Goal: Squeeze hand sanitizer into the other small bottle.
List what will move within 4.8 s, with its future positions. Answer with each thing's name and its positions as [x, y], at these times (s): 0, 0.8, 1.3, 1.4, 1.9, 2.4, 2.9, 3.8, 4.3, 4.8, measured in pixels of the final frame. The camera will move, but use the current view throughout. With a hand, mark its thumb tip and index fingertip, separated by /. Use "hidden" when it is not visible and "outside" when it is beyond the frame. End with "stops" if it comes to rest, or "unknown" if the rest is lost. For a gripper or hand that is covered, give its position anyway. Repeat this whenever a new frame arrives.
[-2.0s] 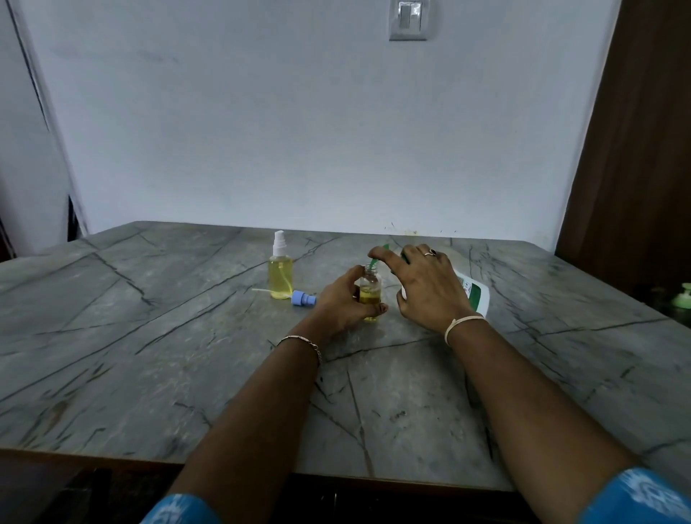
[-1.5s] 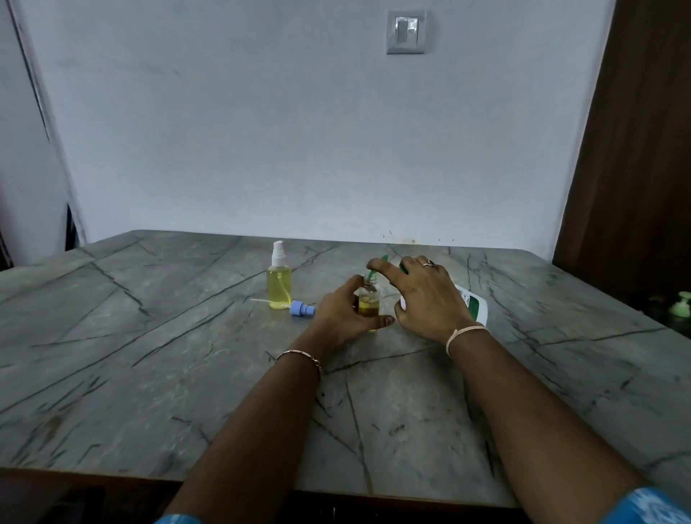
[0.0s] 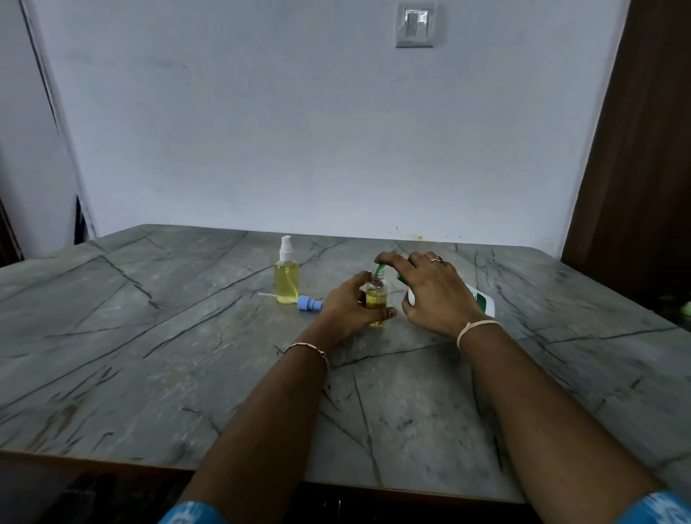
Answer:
left hand: [404, 311]/[375, 280] [397, 311]/[373, 279] [396, 309]/[370, 275] [397, 311]/[373, 277] [395, 308]/[367, 272] [396, 310]/[367, 271] [394, 310]/[366, 273] [403, 311]/[376, 282] [400, 314]/[377, 285] [394, 310]/[364, 272]

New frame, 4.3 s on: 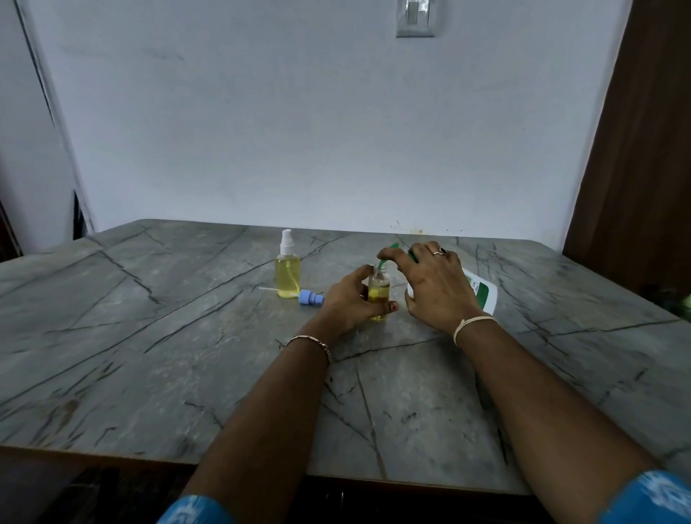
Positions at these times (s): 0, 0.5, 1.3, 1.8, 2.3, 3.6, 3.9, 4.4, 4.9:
left hand: [403, 308]/[380, 279] [397, 304]/[366, 265] [403, 308]/[376, 275] [399, 306]/[373, 270] [398, 303]/[367, 265] [400, 306]/[377, 272] [397, 305]/[373, 268] [399, 305]/[372, 269] [403, 307]/[379, 277]

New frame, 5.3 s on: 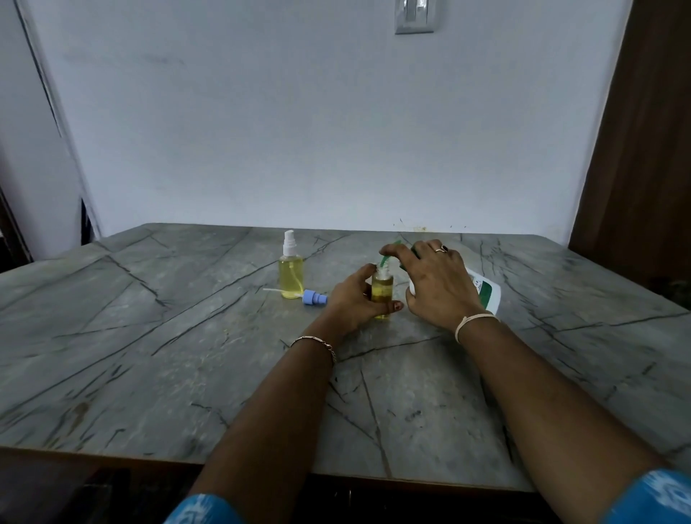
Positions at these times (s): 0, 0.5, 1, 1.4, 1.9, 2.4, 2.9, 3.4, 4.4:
white sanitizer bottle with green pump: [451, 282] [451, 280] [452, 280] [451, 279] [452, 279] [451, 280] [451, 279] [449, 269] [442, 270]
right hand: [404, 287]/[386, 244] [405, 287]/[387, 245] [406, 287]/[387, 244] [409, 286]/[388, 243] [410, 287]/[390, 243] [405, 286]/[386, 245] [409, 286]/[387, 238] [424, 255]/[455, 191] [425, 246]/[470, 199]

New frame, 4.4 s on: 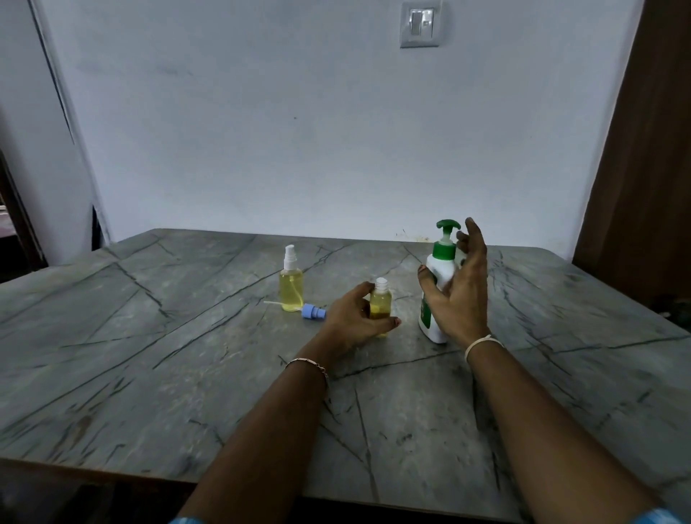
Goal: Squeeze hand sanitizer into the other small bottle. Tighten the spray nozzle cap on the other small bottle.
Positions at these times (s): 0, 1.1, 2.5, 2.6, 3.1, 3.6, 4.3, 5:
small clear bottle of yellow liquid: [380, 308] [298, 312] [302, 310] [313, 309] [350, 302] stops
blue spray nozzle cap with tube: [312, 312] [312, 312] [345, 278] [356, 270] [391, 240] [380, 223] [368, 233] [351, 267]
left hand: [404, 322]/[380, 293] [315, 326]/[308, 309] [317, 322]/[307, 301] [330, 320]/[318, 301] [362, 314]/[352, 296] [363, 314]/[357, 295] stops
right hand: [422, 266]/[468, 221] [349, 313]/[341, 283] [334, 276]/[347, 272] [343, 268]/[351, 265] [379, 244]/[383, 234] [372, 231]/[380, 216] [362, 241]/[368, 227] [349, 273]/[350, 258]

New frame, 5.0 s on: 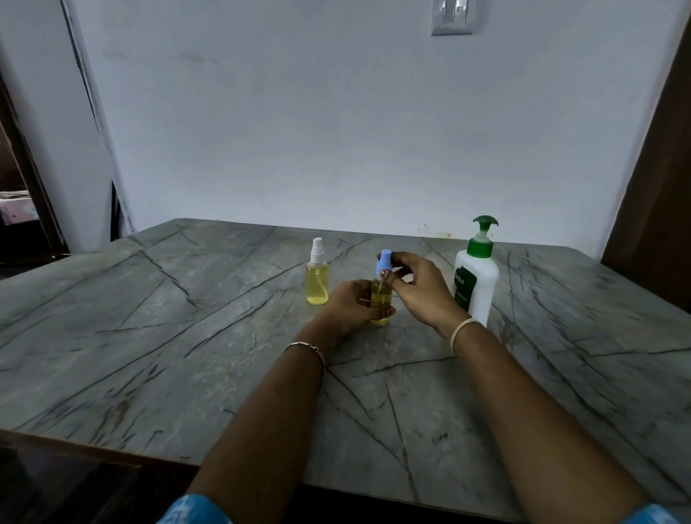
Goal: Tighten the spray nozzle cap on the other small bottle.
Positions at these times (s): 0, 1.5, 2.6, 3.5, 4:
right hand: [381, 269]/[380, 253] [392, 257]/[387, 251] [395, 261]/[384, 256] [386, 268]/[382, 253] [380, 275]/[379, 260]

